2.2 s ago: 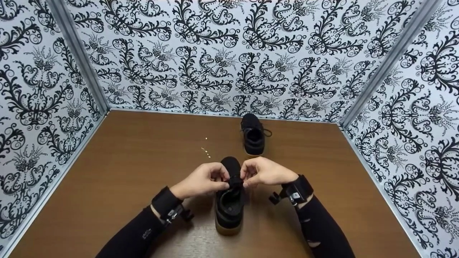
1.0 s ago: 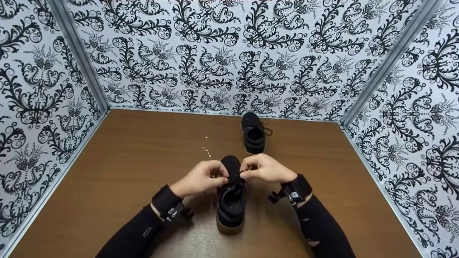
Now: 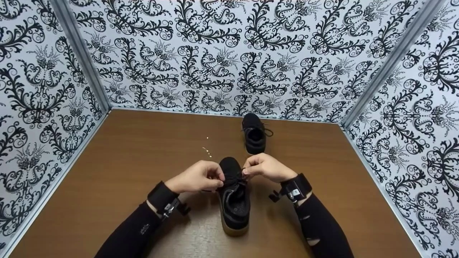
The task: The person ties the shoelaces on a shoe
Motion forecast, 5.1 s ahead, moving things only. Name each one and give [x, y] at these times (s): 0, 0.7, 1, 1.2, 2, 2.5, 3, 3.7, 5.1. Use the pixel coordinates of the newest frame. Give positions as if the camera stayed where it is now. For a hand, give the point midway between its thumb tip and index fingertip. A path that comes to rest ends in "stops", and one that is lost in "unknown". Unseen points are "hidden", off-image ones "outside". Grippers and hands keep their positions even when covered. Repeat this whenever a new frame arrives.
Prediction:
left hand: [224, 185] [231, 184] [232, 183] [232, 182] [233, 180] [232, 180] [232, 180] [228, 182] [230, 178]
right hand: [244, 177] [246, 184] [250, 185] [252, 185] [246, 181] [252, 181] [253, 172] [257, 176] [247, 177]

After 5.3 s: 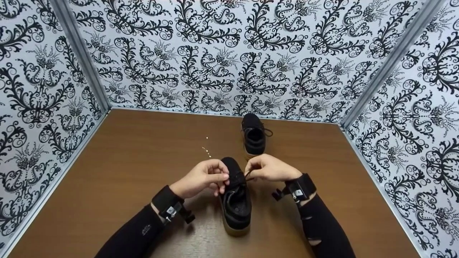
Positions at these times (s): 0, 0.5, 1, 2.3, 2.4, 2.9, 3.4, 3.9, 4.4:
right hand: [247, 180] [250, 176] [254, 174] [254, 175] [256, 175] [262, 174] [263, 175] [261, 178] [254, 176]

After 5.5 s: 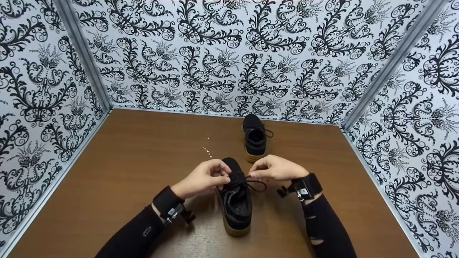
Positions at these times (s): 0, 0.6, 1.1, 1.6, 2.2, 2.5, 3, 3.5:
black lace-up sneaker with tan sole: [235, 196] [235, 196] [235, 196] [233, 193] [228, 163] [227, 145] [226, 136] hidden
left hand: [231, 179] [227, 201] [230, 205] [226, 199] [223, 165] [222, 148] [218, 137] unknown
right hand: [252, 180] [250, 200] [249, 199] [247, 197] [240, 166] [236, 152] [235, 139] unknown

